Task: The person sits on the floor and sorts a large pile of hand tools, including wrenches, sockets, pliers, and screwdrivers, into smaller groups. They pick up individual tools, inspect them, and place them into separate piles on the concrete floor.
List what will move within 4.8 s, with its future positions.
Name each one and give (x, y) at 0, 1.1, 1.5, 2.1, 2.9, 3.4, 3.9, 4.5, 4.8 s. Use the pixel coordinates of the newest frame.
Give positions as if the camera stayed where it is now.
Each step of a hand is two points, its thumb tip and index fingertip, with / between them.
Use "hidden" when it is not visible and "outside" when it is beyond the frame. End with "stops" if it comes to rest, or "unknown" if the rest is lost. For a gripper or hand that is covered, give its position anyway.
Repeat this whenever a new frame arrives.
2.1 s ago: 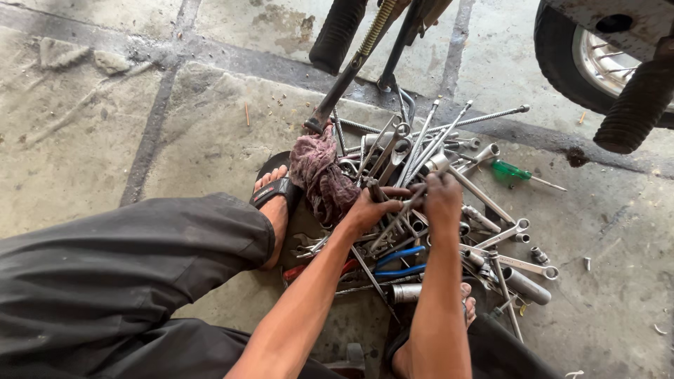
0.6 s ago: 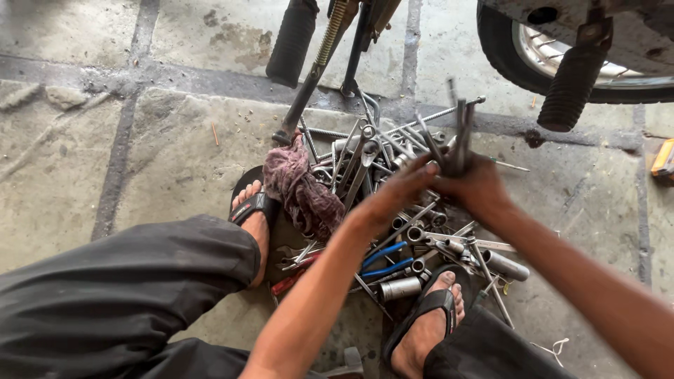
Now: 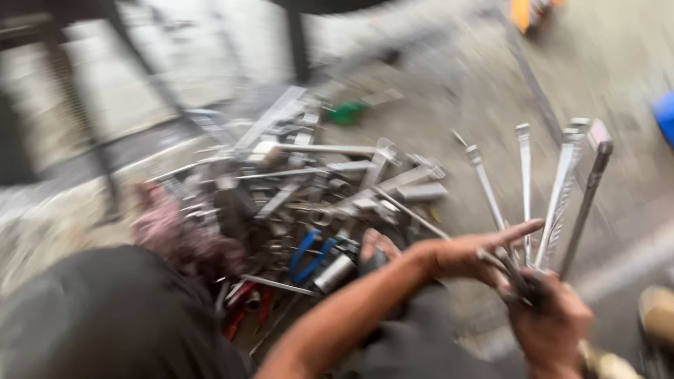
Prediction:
bunch of silver T-handle wrenches: (537, 226) (521, 311) (525, 301) (486, 283) hidden hidden hidden hidden hidden
bunch of ribbed steel T-handle wrenches: hidden hidden hidden hidden (196, 206) (225, 207) (258, 200) (44, 200) (80, 211)
left hand: (506, 288)/(533, 220) (476, 331)/(470, 312) (499, 335)/(508, 321) (331, 208)/(332, 192) (244, 203)/(233, 186) (278, 192)/(234, 168) (283, 187)/(260, 186) (86, 218)/(147, 223) (131, 220)/(153, 211)
right hand: (510, 286)/(522, 271) (474, 319)/(506, 339) (465, 317)/(502, 320) (369, 234)/(379, 213) (301, 142)/(301, 142) (310, 174)/(303, 170) (337, 258)/(337, 240) (308, 225)/(292, 196) (262, 145)/(254, 129)

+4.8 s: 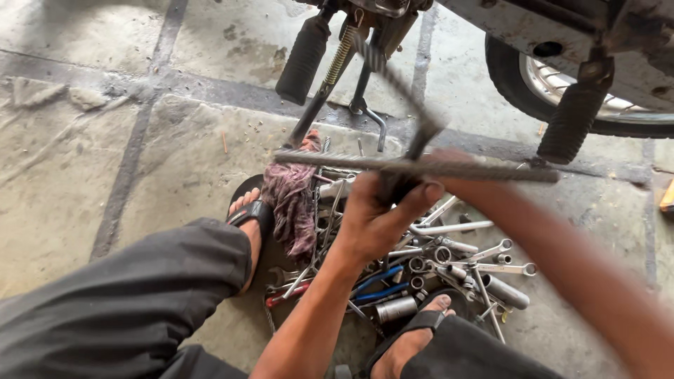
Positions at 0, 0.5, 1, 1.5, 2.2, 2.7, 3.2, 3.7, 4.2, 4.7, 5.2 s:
bunch of ribbed steel T-handle wrenches: (405, 166) (331, 149) (330, 150) (320, 140) (328, 137) (303, 139) (304, 132) (341, 136) (343, 125) (299, 145) (370, 159)
red T-handle wrench: hidden hidden hidden hidden hidden hidden (493, 125) (384, 160) (374, 149) (317, 160) (381, 203)
dark steel T-handle wrench: hidden hidden hidden hidden hidden hidden hidden hidden hidden (389, 233) (484, 176)
left hand: (436, 192)/(435, 192) (361, 159)/(360, 166) (364, 163)/(363, 172) (351, 154)/(355, 166) (369, 160)/(368, 147) (342, 146)/(338, 151) (341, 138)/(355, 136) (371, 160)/(368, 112) (384, 141)/(323, 106) (333, 146)/(340, 152) (398, 177)/(410, 170)
right hand: (431, 180)/(429, 165) (390, 193)/(388, 191) (389, 199)/(389, 197) (441, 161)/(442, 165) (374, 197)/(370, 180) (389, 190)/(397, 193) (475, 140)/(463, 146) (377, 195)/(373, 192) (411, 185)/(407, 190) (399, 251)/(390, 236) (474, 192)/(479, 196)

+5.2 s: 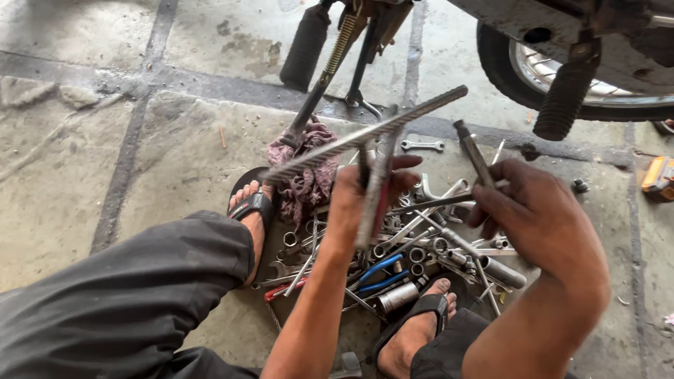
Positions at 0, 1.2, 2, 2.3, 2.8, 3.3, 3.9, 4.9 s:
bunch of ribbed steel T-handle wrenches: (371, 153) (346, 151) (351, 151) (354, 148) (368, 146) (336, 142) (299, 179) (320, 157)
red T-handle wrench: (381, 195) (351, 187) (359, 182) (362, 181) (380, 177) (355, 183) (311, 235) (335, 183)
dark steel T-handle wrench: (479, 168) (381, 197) (384, 175) (387, 172) (395, 186) (368, 177) (330, 246) hidden
thin chrome T-handle wrench: hidden hidden (466, 198) (437, 179) (430, 184) stops
left hand: (398, 170)/(408, 164) (368, 170)/(367, 157) (373, 161)/(376, 163) (377, 158)/(380, 160) (395, 167)/(395, 162) (352, 147)/(357, 143) (322, 189)/(345, 173) (344, 159)/(352, 155)
right hand: (471, 183)/(473, 187) (380, 232)/(380, 223) (438, 187)/(454, 180) (427, 174)/(425, 172) (393, 185)/(391, 180) (381, 214)/(379, 213) (372, 207)/(375, 202) (350, 188)/(360, 151)

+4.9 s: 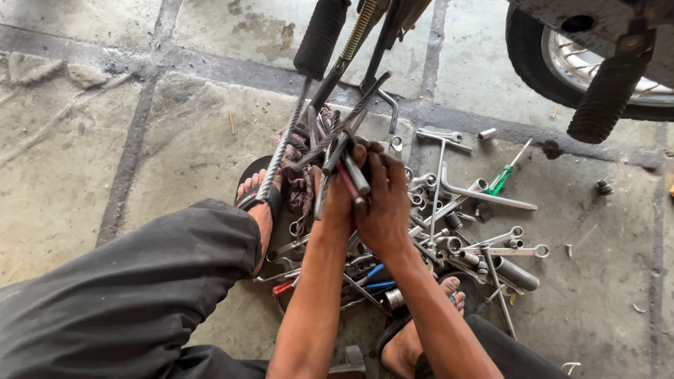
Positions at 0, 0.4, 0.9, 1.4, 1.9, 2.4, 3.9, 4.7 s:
bunch of ribbed steel T-handle wrenches: (332, 153) (320, 158) (443, 200) (648, 360) outside outside hidden hidden
red T-handle wrench: (347, 179) (320, 177) hidden hidden hidden hidden hidden hidden
bunch of ring spanners: hidden hidden hidden hidden hidden hidden (369, 197) (383, 189)
left hand: (357, 155)/(365, 151) (322, 152)/(328, 149) (412, 186)/(429, 182) (523, 318)/(513, 281) outside outside (333, 177)/(326, 150) (369, 173)/(364, 173)
right hand: (363, 184)/(374, 148) (361, 213)/(361, 178) (445, 216)/(437, 193) (605, 363)/(594, 346) outside outside (385, 193)/(391, 188) (400, 182)/(408, 165)

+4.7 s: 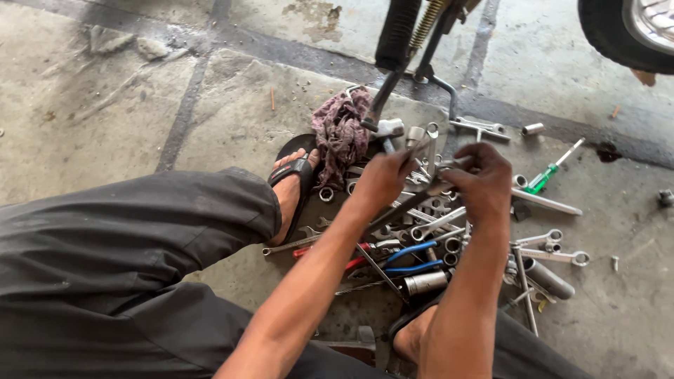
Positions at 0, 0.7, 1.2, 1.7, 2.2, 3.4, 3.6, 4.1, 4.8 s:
bunch of ring spanners: (427, 179) (447, 151) (423, 137) (411, 108) (352, 79) (461, 154) (462, 168) (460, 163) (443, 147)
left hand: (414, 163)/(409, 163) (477, 177)/(447, 143) (445, 150)/(433, 145) (438, 126)/(439, 105) (403, 86)/(384, 90) (483, 175)/(479, 155) (483, 190)/(474, 173) (478, 180)/(459, 148) (463, 163)/(446, 142)
right hand: (444, 173)/(454, 157) (465, 192)/(465, 195) (447, 178)/(452, 183) (428, 203)/(423, 192) (378, 201)/(377, 191) (491, 156)/(518, 111) (493, 178)/(523, 118) (544, 226)/(569, 245) (550, 221)/(555, 228)

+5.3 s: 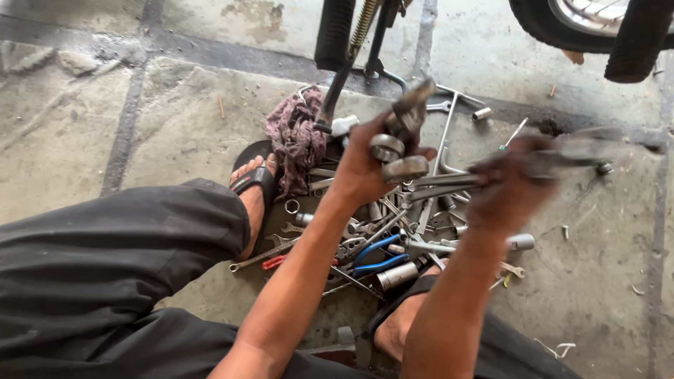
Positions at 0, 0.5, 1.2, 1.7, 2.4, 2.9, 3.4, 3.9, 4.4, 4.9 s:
bunch of ring spanners: (400, 137) (419, 162) (390, 150) (236, 98) (230, 103) (238, 93) (175, 104) (144, 142) (295, 132) (319, 147)
pair of silver ring spanners: (516, 171) (463, 156) hidden hidden hidden hidden hidden hidden hidden hidden
small bunch of steel spanners: hidden hidden hidden hidden hidden (342, 178) (330, 184) (412, 178) (400, 156) (409, 155)
left hand: (426, 161)/(413, 120) (426, 186)/(421, 133) (414, 171)/(407, 158) (306, 98)/(289, 90) (298, 104)/(283, 96) (303, 100)/(278, 87) (277, 101)/(262, 92) (259, 133)/(245, 126) (347, 131)/(330, 121) (354, 151)/(345, 143)
right hand: (508, 144)/(517, 141) (428, 164)/(446, 142) (414, 185)/(411, 174) (374, 192)/(379, 188) (340, 170)/(347, 171) (335, 200)/(332, 192) (328, 201)/(323, 180) (408, 153)/(416, 151) (378, 146)/(392, 146) (384, 138)/(387, 149)

